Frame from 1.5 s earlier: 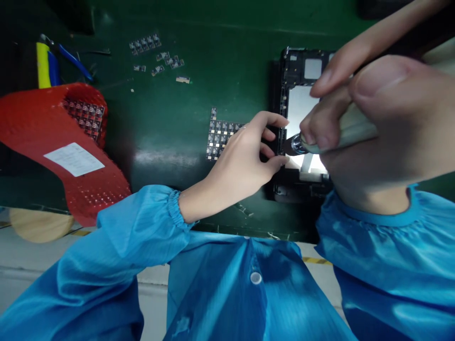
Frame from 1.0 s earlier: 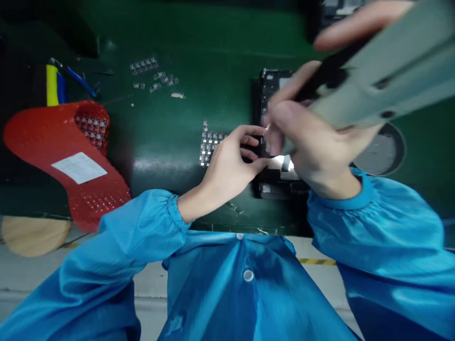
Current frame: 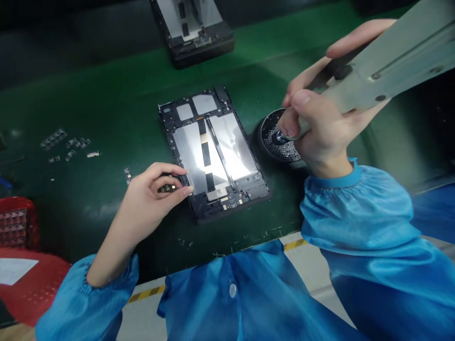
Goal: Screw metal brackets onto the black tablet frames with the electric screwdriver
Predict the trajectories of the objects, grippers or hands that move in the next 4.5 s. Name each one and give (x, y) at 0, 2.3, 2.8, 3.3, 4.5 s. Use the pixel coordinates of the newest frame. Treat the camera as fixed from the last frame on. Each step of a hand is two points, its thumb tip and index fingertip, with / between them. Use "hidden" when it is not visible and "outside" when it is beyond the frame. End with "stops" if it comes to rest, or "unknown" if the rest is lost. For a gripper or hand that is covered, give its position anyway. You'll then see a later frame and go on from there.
pale grey electric screwdriver: (380, 71) hidden hidden hidden (414, 61)
black tablet frame: (213, 152) (213, 152) (213, 152) (217, 154) (92, 33)
left hand: (195, 187)/(186, 174) (190, 188)/(187, 190) (189, 185)/(189, 191) (209, 197)/(207, 181) (73, 44)/(73, 46)

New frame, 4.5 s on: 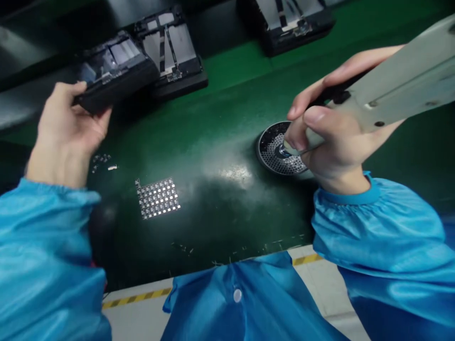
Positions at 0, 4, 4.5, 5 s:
black tablet frame: (114, 71) hidden hidden (43, 132)
left hand: (100, 85)/(100, 85) (212, 218)/(204, 211) (210, 217)/(204, 213) (209, 218)/(200, 209)

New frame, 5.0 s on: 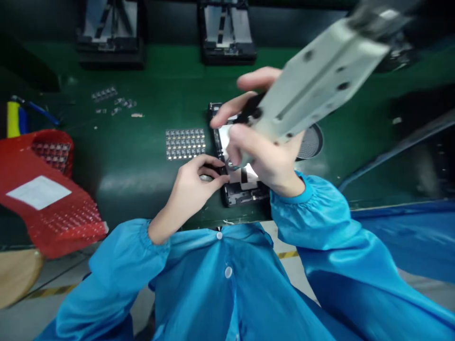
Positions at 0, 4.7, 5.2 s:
pale grey electric screwdriver: hidden (389, 104) (354, 102)
left hand: (230, 178)/(222, 169) (213, 166)/(206, 147) (188, 160)/(180, 126)

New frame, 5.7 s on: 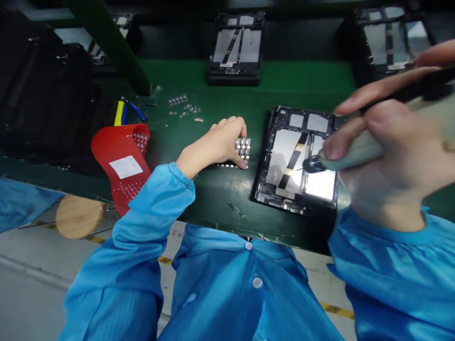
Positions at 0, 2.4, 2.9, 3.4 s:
pale grey electric screwdriver: (405, 128) (308, 135) (439, 118) outside
sheet of small metal brackets: (233, 152) (225, 147) stops
left hand: (238, 167)/(243, 139) (266, 174)/(267, 162) (266, 174)/(265, 161) (273, 172)/(265, 157)
right hand: (348, 115)/(413, 53) (272, 131)/(282, 119) unknown

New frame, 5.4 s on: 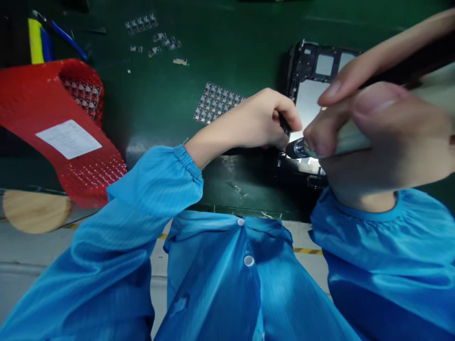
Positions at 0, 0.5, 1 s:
black tablet frame: (320, 114) (320, 114) (329, 123)
left hand: (272, 144)/(291, 140) (274, 145)/(288, 140) (290, 161)/(297, 148)

